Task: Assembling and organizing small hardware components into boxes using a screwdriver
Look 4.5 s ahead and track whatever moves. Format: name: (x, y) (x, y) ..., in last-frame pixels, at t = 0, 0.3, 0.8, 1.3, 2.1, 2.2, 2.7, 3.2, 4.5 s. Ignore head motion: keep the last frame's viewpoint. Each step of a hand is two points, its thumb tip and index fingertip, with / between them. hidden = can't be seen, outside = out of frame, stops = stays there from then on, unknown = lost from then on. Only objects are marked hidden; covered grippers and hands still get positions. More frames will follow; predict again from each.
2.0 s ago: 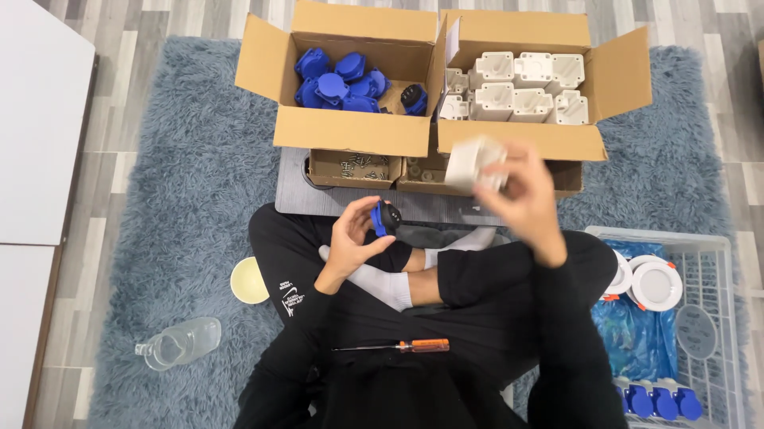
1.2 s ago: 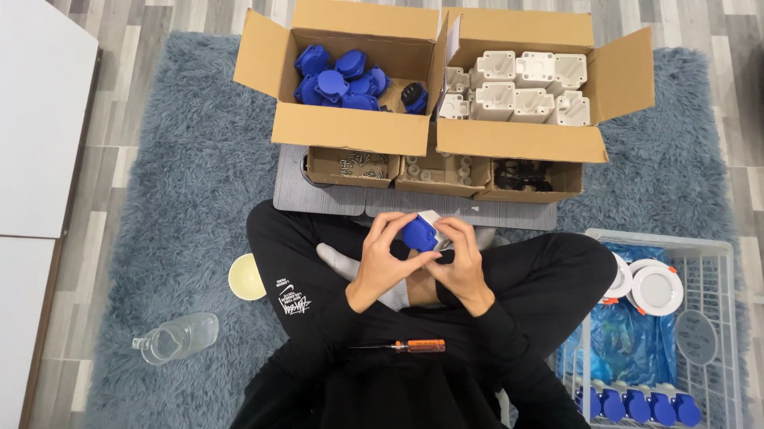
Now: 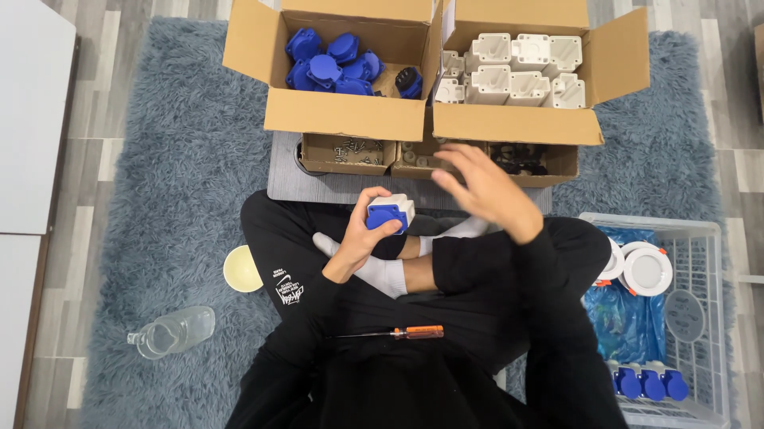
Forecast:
blue socket head with flip lid: (386, 218) (386, 224) (382, 221) (379, 216) (388, 220) (389, 221) (402, 230) (419, 242) (412, 195)
white plastic socket housing: (395, 205) (400, 213) (401, 216) (398, 214) (404, 213) (405, 213) (406, 214) (418, 224) (407, 207)
orange-handled screwdriver: (403, 332) (403, 332) (403, 332) (403, 332) (403, 332) (403, 332) (403, 332) (403, 332) (440, 285)
small translucent ring gasket: hidden hidden hidden (422, 161) (415, 219) (416, 220) hidden hidden hidden
left hand: (403, 220)/(388, 192) (407, 231)/(394, 201) (403, 222)/(395, 201) (397, 215)/(392, 197) (405, 219)/(398, 199) (407, 221)/(400, 201) (429, 240)/(412, 204) (439, 252)/(425, 215) (426, 216)/(410, 177)
right hand: (436, 175)/(438, 157) (420, 154)/(430, 161) (413, 153)/(427, 160) (430, 160)/(432, 151) (418, 228)/(416, 218) (418, 228)/(417, 217) (426, 224)/(427, 216) (441, 213)/(430, 228) (457, 285)/(450, 277)

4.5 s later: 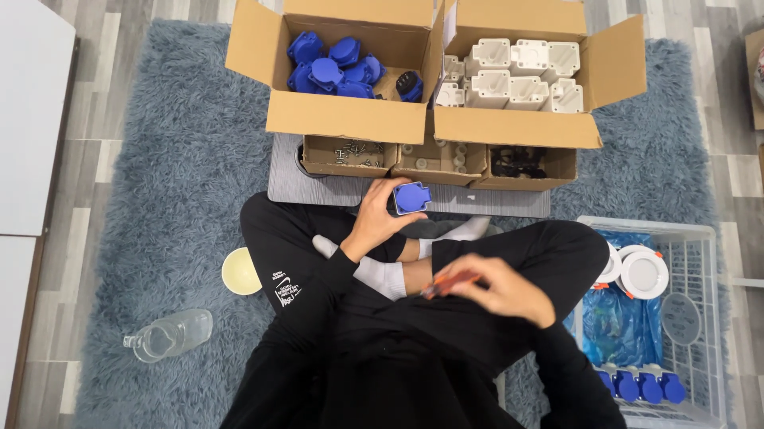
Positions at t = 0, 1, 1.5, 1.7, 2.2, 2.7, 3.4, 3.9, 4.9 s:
orange-handled screwdriver: (439, 287) (413, 151) (445, 147) (464, 145) (474, 145) (475, 149) (484, 159) (477, 165) (502, 155)
small metal screw: hidden hidden (371, 150) (367, 147) (365, 146) (366, 153) (375, 157) (373, 167) (409, 187)
left hand: (425, 219)/(409, 180) (418, 212)/(398, 173) (377, 159)/(366, 136) (372, 152)/(369, 135) (368, 149)/(369, 141) (370, 154)/(372, 147) (374, 158)/(372, 154) (378, 165)/(380, 159) (422, 203)/(418, 177)
right hand: (456, 287)/(449, 279) (412, 156)/(428, 136) (452, 143)/(477, 126) (487, 138)/(512, 122) (500, 137)/(523, 124) (503, 142)/(526, 129) (509, 163)/(540, 143) (501, 167)/(529, 145) (517, 144)/(567, 100)

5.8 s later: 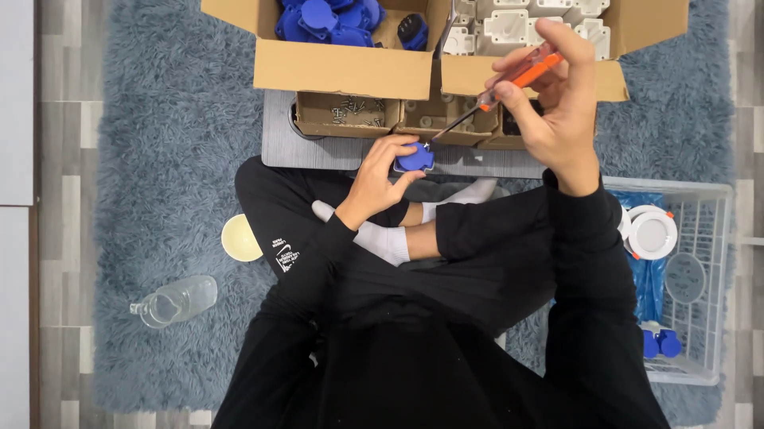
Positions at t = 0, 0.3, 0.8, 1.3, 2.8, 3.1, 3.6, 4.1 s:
orange-handled screwdriver: (492, 98) (483, 99) (457, 102) (463, 100) (455, 106) (449, 106) (448, 109) (444, 113)
right hand: (500, 87)/(541, 26) (485, 93)/(515, 31) (463, 101)/(470, 29) (465, 105)/(459, 27) (459, 105)/(438, 32) (446, 115)/(433, 56) (419, 109)/(432, 41) (443, 120)/(424, 68)

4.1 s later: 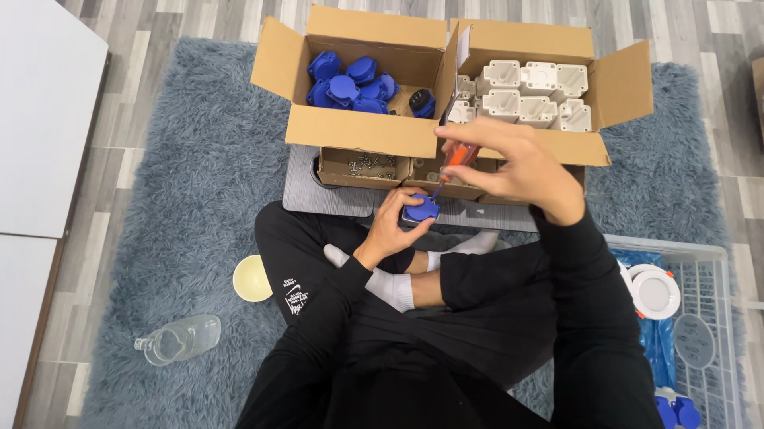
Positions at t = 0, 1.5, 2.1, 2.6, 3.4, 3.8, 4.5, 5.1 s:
orange-handled screwdriver: (451, 166) (452, 166) (451, 169) (454, 167) (454, 165) (468, 162) (423, 168) (482, 169)
left hand: (433, 220)/(422, 203) (432, 220)/(421, 204) (432, 219)/(421, 204) (433, 221)/(422, 204) (433, 220)/(421, 204) (433, 219)/(421, 203) (435, 230)/(417, 208) (388, 173)/(378, 154)
right hand: (450, 171)/(435, 131) (458, 173)/(435, 130) (462, 176)/(431, 127) (436, 160)/(437, 124) (439, 166)/(451, 123) (477, 152)/(510, 114) (429, 172)/(445, 157) (515, 168)/(537, 159)

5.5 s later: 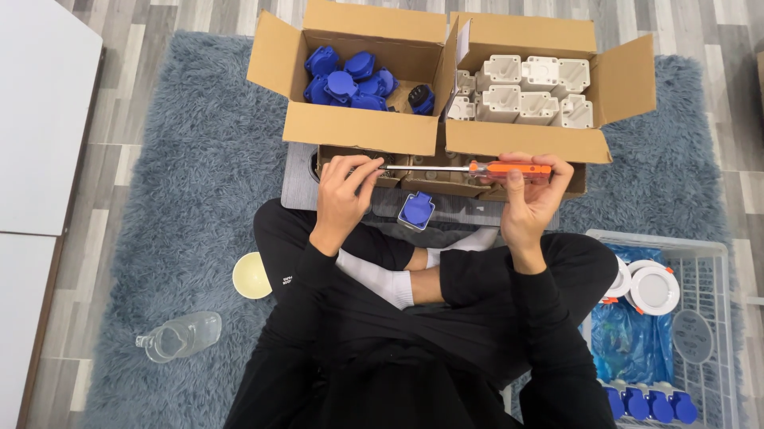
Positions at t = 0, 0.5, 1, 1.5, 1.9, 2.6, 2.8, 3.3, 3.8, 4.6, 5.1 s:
orange-handled screwdriver: (482, 169) (489, 168) (490, 169) (509, 171) (500, 169) (475, 172) (463, 175) (466, 176) (460, 173) stops
small metal screw: (382, 167) (377, 166) (382, 174) (404, 199) (435, 199) (434, 204) (433, 206) hidden hidden hidden hidden
left hand: (381, 169)/(383, 160) (375, 169)/(377, 162) (376, 172)/(380, 167) (417, 210)/(409, 184) (426, 227)/(419, 192) (430, 229)/(422, 199) stops
right hand: (519, 167)/(540, 159) (531, 167)/(550, 160) (523, 170)/(551, 156) (536, 163)/(593, 126) (520, 163)/(565, 125) (484, 172)/(506, 127) (474, 174)/(478, 125) (448, 170)/(469, 125) (457, 178)/(458, 134) (463, 180)/(456, 129) (443, 175)/(448, 126)

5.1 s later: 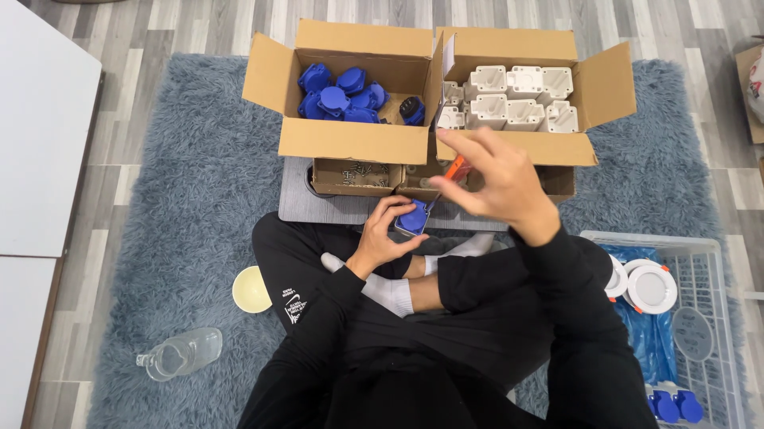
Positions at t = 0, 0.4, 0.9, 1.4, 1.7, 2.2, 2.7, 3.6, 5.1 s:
orange-handled screwdriver: (450, 176) (449, 178) (448, 180) (448, 179) (446, 183) (446, 180) (447, 189) (446, 189) (417, 174)
right hand: (436, 178)/(438, 131) (442, 184)/(434, 143) (450, 186)/(431, 130) (429, 183)/(433, 144) (443, 193)/(424, 143) (432, 184)/(427, 150) (464, 191)/(431, 146) (450, 195)/(429, 169) (421, 177)/(437, 159)

